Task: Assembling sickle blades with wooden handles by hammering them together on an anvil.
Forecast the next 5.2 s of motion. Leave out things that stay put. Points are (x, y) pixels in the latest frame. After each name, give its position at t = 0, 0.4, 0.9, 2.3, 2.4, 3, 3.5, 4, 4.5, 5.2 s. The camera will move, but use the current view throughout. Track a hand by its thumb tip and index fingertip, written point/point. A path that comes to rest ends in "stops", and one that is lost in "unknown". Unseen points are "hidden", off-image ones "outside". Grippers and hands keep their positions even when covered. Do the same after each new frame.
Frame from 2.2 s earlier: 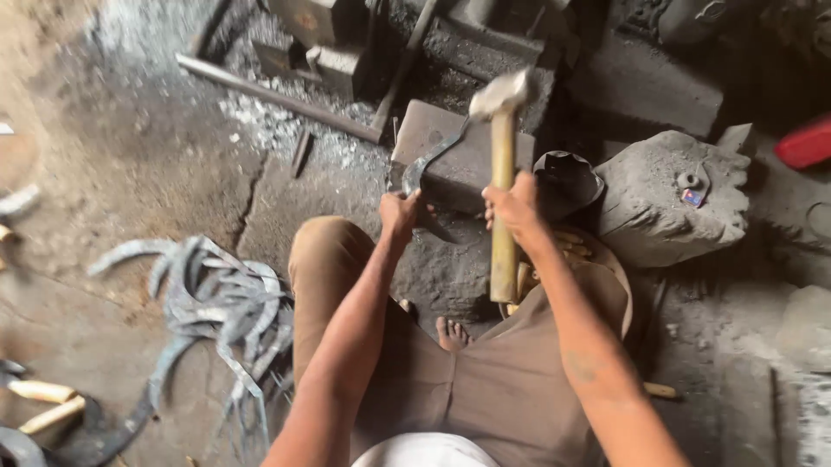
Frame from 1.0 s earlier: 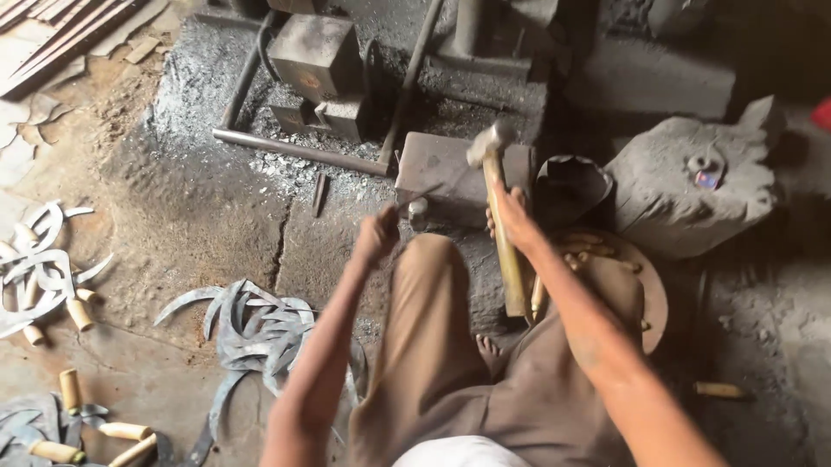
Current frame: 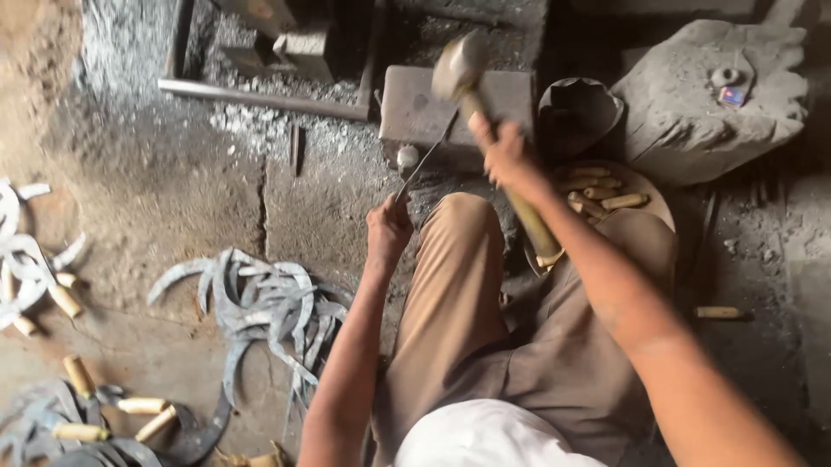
wooden-handled hammer: (486, 130) (500, 118) (501, 143) (482, 149) stops
curved sickle blade: (413, 175) (417, 182) (403, 186) (249, 315) (244, 311) (257, 301) (264, 288) (350, 277) (462, 262) (484, 289)
short wooden handle: hidden hidden hidden hidden hidden hidden (617, 245) (681, 203) (728, 181) (709, 157)
left hand: (406, 206)/(407, 204) (386, 229)/(393, 228) (371, 225)/(379, 225) (299, 235)/(304, 232) (296, 235)/(302, 232) (251, 239)/(259, 236) (222, 277)/(233, 276) unknown
right hand: (477, 131)/(494, 148) (492, 113)/(501, 136) (496, 117)/(492, 153) (640, 141)/(638, 138) (655, 173)/(653, 175) (616, 243)/(619, 220) (611, 260)/(624, 235) (681, 210)/(666, 198) (785, 125)/(767, 123) (786, 86)/(764, 110)

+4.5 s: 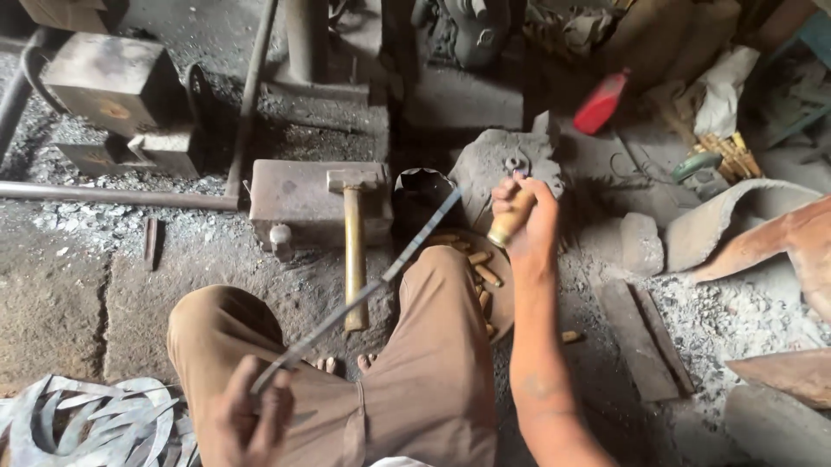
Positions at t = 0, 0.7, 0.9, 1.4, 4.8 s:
curved sickle blade: (351, 305) (373, 321) (378, 326) (387, 333) (320, 359)
short wooden handle: (512, 217) (500, 206) (489, 210) (468, 217) hidden
left hand: (274, 375)/(282, 375) (315, 374)/(303, 385) (326, 383)/(318, 381) (348, 391)/(346, 401) (241, 447)/(243, 463)
right hand: (526, 180)/(519, 180) (523, 162)/(517, 175) (516, 158)/(508, 176) (490, 154)/(486, 174) (509, 277)/(510, 266)

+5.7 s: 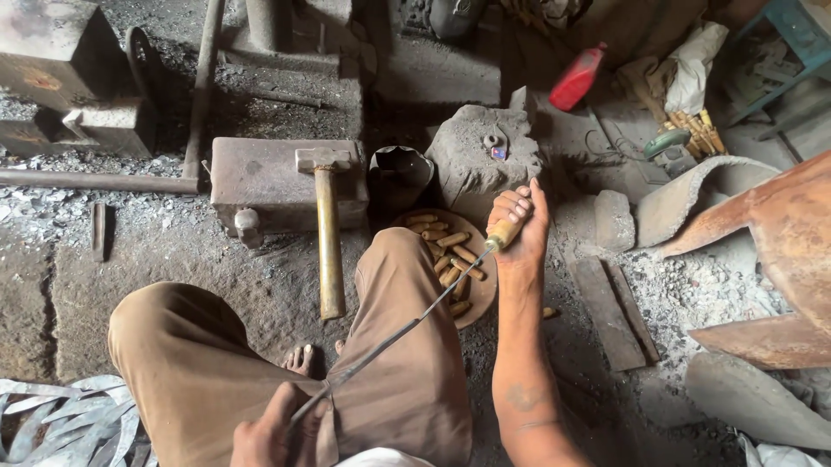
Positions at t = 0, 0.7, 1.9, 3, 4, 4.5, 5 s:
wooden-handled hammer: (327, 218) (327, 218) (349, 207) (403, 251) (542, 296) (516, 294) (492, 292)
curved sickle blade: (387, 344) (271, 276) hidden hidden (321, 250) (344, 269) (344, 269)
short wooden handle: (508, 227) (341, 215) (223, 191) (238, 200) (317, 210) (330, 202) (330, 202)
short metal bar tool: (100, 232) (100, 232) (100, 232) (100, 232) (100, 232) (100, 232) (177, 150)
left hand: (319, 403)/(312, 396) (251, 307)/(247, 319) (291, 185)/(282, 206) (305, 183)/(296, 203) (327, 204)/(323, 228) (160, 220)/(136, 211) (206, 161)/(203, 161)
right hand: (538, 181)/(530, 196) (369, 117)/(379, 151) (342, 171)/(331, 182) (397, 261)/(398, 228) (499, 308)/(508, 306) unknown

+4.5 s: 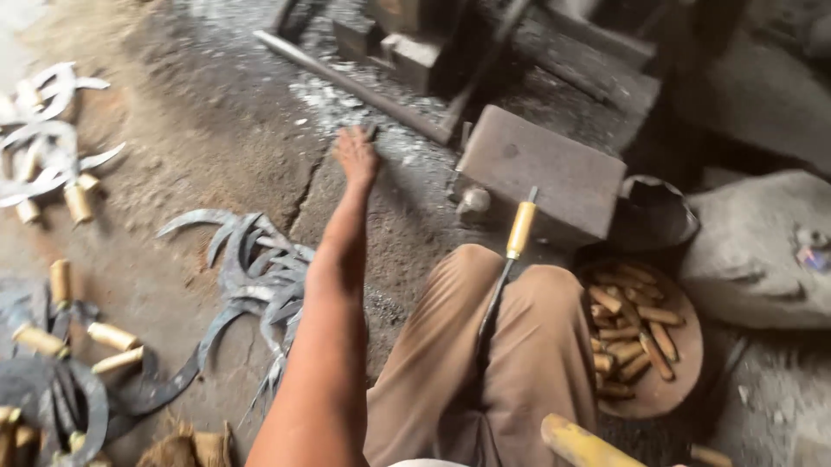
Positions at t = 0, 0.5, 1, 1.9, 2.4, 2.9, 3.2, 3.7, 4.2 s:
wooden-handled hammer: outside outside outside (584, 241) (666, 301) (759, 291) (577, 221) (569, 238) (651, 208)
short wooden handle: (521, 228) (521, 228) (521, 228) (521, 228) (521, 228) (523, 208) (512, 218) (497, 223) (479, 218)
short metal bar tool: (369, 134) (411, 101) (540, 169) (533, 190) (387, 137) (332, 151) stops
left hand: (366, 138)/(354, 123) (429, 116)/(427, 115) (544, 182)/(540, 174) (532, 192)/(537, 182) (449, 137)/(463, 150) (528, 206)/(508, 206) (521, 212)/(502, 215) (520, 209)/(512, 214) (520, 206)/(509, 218)

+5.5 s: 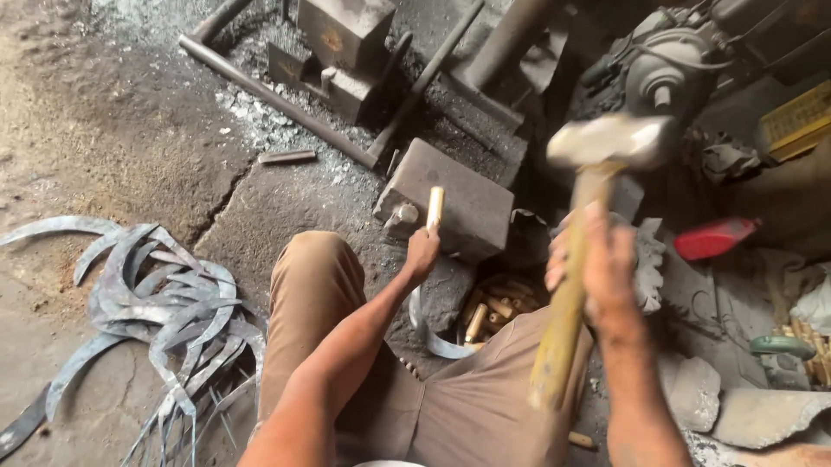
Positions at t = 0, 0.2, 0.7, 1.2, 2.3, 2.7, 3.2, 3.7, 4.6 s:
wooden-handled hammer: (584, 227) (646, 152) (491, 209) (463, 215) (485, 248) (486, 251) (532, 204) (524, 195) (503, 210)
curved sickle blade: (423, 327) (414, 326) (404, 315) (406, 301) (409, 261) (454, 221) (448, 215) (449, 216) (441, 234)
short wooden handle: (435, 208) (439, 214) (434, 201) (433, 195) (443, 180) (407, 187) (382, 197) (380, 196) (370, 190)
left hand: (435, 220)/(434, 238) (431, 226)/(431, 246) (425, 220)/(425, 238) (424, 211)/(429, 237) (409, 192)/(407, 185) (364, 171)/(353, 168) (369, 194)/(356, 191) (371, 197)/(360, 197) (361, 203)/(359, 201)
right hand: (598, 203)/(571, 226) (674, 124)/(632, 147) (484, 185)/(479, 206) (454, 192)/(453, 213) (476, 221)/(478, 241) (479, 223)/(478, 243) (523, 207)/(506, 225) (508, 195)/(503, 215) (498, 199)/(501, 220)

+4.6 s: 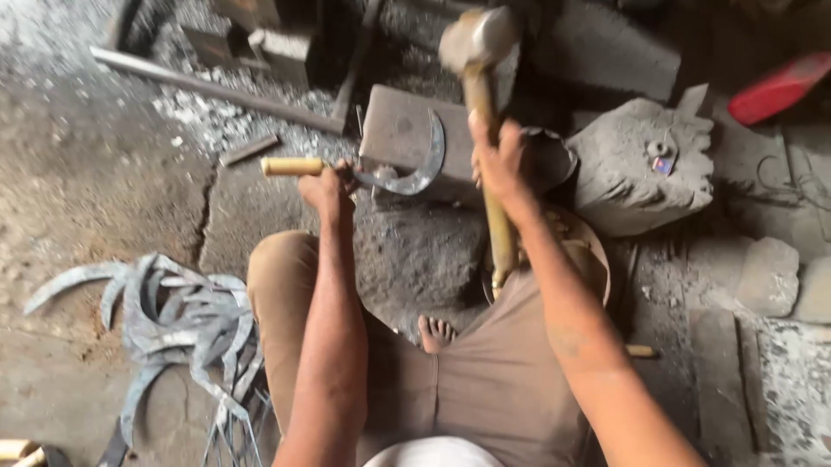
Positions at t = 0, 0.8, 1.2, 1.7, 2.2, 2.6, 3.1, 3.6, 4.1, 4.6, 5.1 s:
wooden-handled hammer: (484, 130) (467, 146) (464, 157) (462, 163) (457, 158) (478, 173) (469, 170) (475, 164) (499, 112) (465, 144) (464, 147)
curved sickle blade: (415, 180) (407, 181) (402, 179) (398, 185) (382, 178) (397, 182) (411, 183) (419, 206) (414, 200) (407, 175) (223, 211)
short wooden handle: (292, 166) (276, 155) (267, 144) (264, 143) (267, 141) (319, 58) (424, 123) (433, 132) (430, 125) (409, 99) (51, 187)
left hand: (335, 165)/(332, 163) (321, 157)/(322, 155) (316, 146)/(314, 148) (311, 147)/(303, 150) (343, 169)/(341, 172) (352, 151)/(364, 146) (409, 175)/(407, 203) (420, 183)/(418, 203) (416, 181)/(416, 205) (413, 190)/(412, 165) (170, 200)/(193, 216)
right hand: (473, 118)/(485, 141) (454, 124)/(461, 145) (452, 141)/(459, 157) (444, 144)/(454, 159) (446, 140)/(450, 167) (478, 137)/(465, 163) (461, 141)/(461, 165) (457, 149)/(471, 160) (483, 110)/(492, 124) (449, 122)/(455, 136) (447, 138)/(481, 138)

